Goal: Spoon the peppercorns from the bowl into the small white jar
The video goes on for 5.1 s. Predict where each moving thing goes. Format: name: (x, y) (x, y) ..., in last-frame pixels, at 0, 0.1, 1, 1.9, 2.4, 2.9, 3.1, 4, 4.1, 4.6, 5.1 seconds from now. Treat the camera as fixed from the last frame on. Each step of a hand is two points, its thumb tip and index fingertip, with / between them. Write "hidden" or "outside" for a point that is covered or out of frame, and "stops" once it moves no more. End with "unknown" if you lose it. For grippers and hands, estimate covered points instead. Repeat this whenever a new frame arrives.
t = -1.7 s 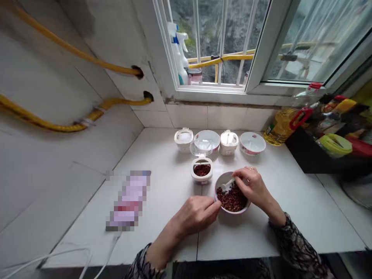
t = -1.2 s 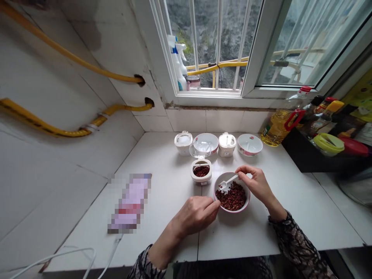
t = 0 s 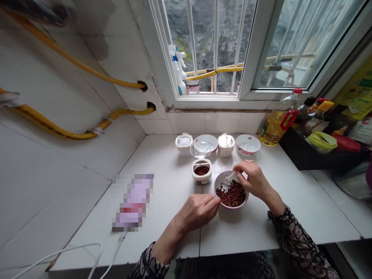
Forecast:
small white plastic spoon: (231, 176) (229, 180) (228, 184) (220, 162) (232, 171) (228, 182) (231, 178) (222, 163) (219, 162) (233, 176) (232, 180)
right hand: (237, 170)/(233, 174) (233, 173)/(229, 178) (234, 175)/(230, 179) (232, 162)/(228, 161) (239, 164)/(235, 168) (232, 174)/(228, 179) (236, 171)/(232, 174) (232, 161)/(229, 161) (228, 163)/(225, 162) (239, 168)/(235, 172) (235, 173)/(232, 176)

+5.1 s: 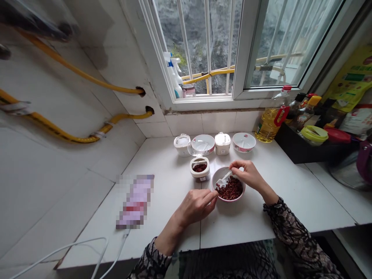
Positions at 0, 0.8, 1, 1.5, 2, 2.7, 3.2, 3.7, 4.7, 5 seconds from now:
small white plastic spoon: (228, 175) (223, 166) (214, 159) (229, 172) (227, 176) (228, 174) (216, 158) (228, 167) (229, 175) (229, 174)
left hand: (214, 196)/(217, 197) (215, 196)/(217, 197) (215, 196)/(217, 196) (215, 195)/(217, 196) (215, 196)/(217, 197) (215, 196)/(217, 197) (215, 196)/(217, 196) (215, 196)/(217, 196) (209, 191)/(214, 187) (207, 183)/(214, 172)
right hand: (232, 168)/(228, 171) (230, 160)/(228, 162) (223, 159)/(220, 159) (235, 164)/(231, 167) (231, 169)/(228, 172) (233, 166)/(231, 168) (225, 157)/(222, 157) (235, 162)/(231, 164) (236, 167)/(233, 170) (237, 167)/(234, 169)

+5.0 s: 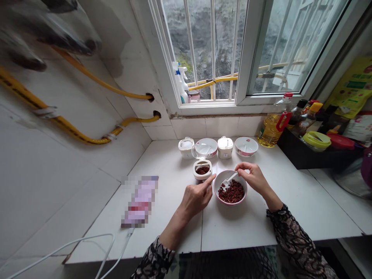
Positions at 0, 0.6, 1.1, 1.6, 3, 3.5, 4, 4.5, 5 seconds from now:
small white plastic spoon: (231, 177) (232, 178) (233, 178) (232, 177) (233, 176) (232, 169) (211, 163) (226, 180) (228, 182)
left hand: (209, 186)/(216, 175) (208, 189)/(213, 186) (207, 193)/(210, 188) (206, 193)/(208, 188) (219, 190)/(220, 194) (220, 193)/(220, 197) (222, 199)/(221, 198) stops
right hand: (239, 171)/(235, 173) (239, 171)/(235, 173) (240, 171)/(236, 173) (239, 171)/(235, 173) (238, 170)/(235, 171) (237, 162)/(236, 164) (221, 163)/(213, 165) (231, 171)/(228, 176) (234, 173)/(231, 176)

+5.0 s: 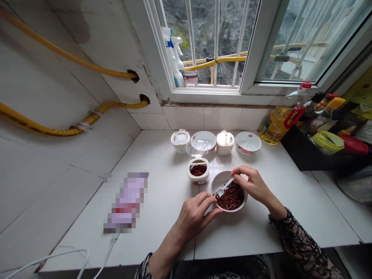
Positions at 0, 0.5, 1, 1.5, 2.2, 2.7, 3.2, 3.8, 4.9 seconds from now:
small white plastic spoon: (227, 184) (227, 188) (227, 193) (232, 191) (233, 186) (211, 164) (234, 174) (228, 184) (230, 183)
right hand: (235, 175)/(231, 178) (234, 176)/(230, 181) (233, 181)/(230, 188) (237, 179)/(234, 186) (238, 175)/(236, 180) (221, 162)/(214, 165) (241, 167)/(237, 172) (235, 174)/(231, 180) (237, 174)/(232, 178)

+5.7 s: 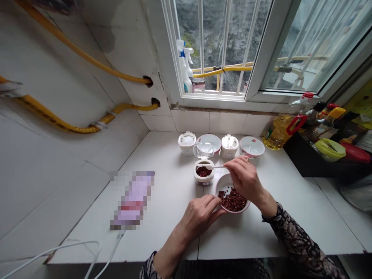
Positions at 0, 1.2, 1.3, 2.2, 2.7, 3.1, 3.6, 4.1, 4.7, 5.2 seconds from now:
small white plastic spoon: (218, 167) (234, 184) (234, 183) (239, 174) (236, 180) (231, 186) (229, 186) (232, 185) (217, 166) (234, 177)
right hand: (230, 168)/(221, 170) (242, 175)/(238, 179) (241, 174)/(238, 177) (246, 168)/(241, 172) (242, 174)/(238, 179) (239, 177)/(234, 182) (236, 179)/(232, 183) (240, 177)/(237, 180) (229, 166)/(222, 167) (239, 171)/(236, 176)

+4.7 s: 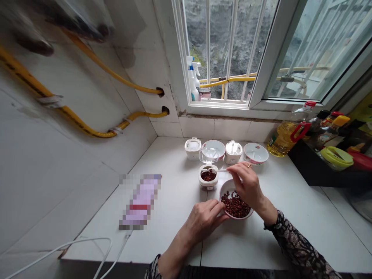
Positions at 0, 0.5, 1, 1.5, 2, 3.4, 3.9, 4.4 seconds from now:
small white plastic spoon: (221, 170) (237, 183) (235, 187) (231, 173) (232, 175) (233, 189) (230, 192) (237, 184)
right hand: (233, 171)/(226, 172) (243, 177)/(240, 182) (243, 178)/(239, 182) (240, 169)/(238, 170) (242, 174)/(236, 176) (240, 181)/(235, 185) (238, 183)/(234, 187) (244, 176)/(242, 178)

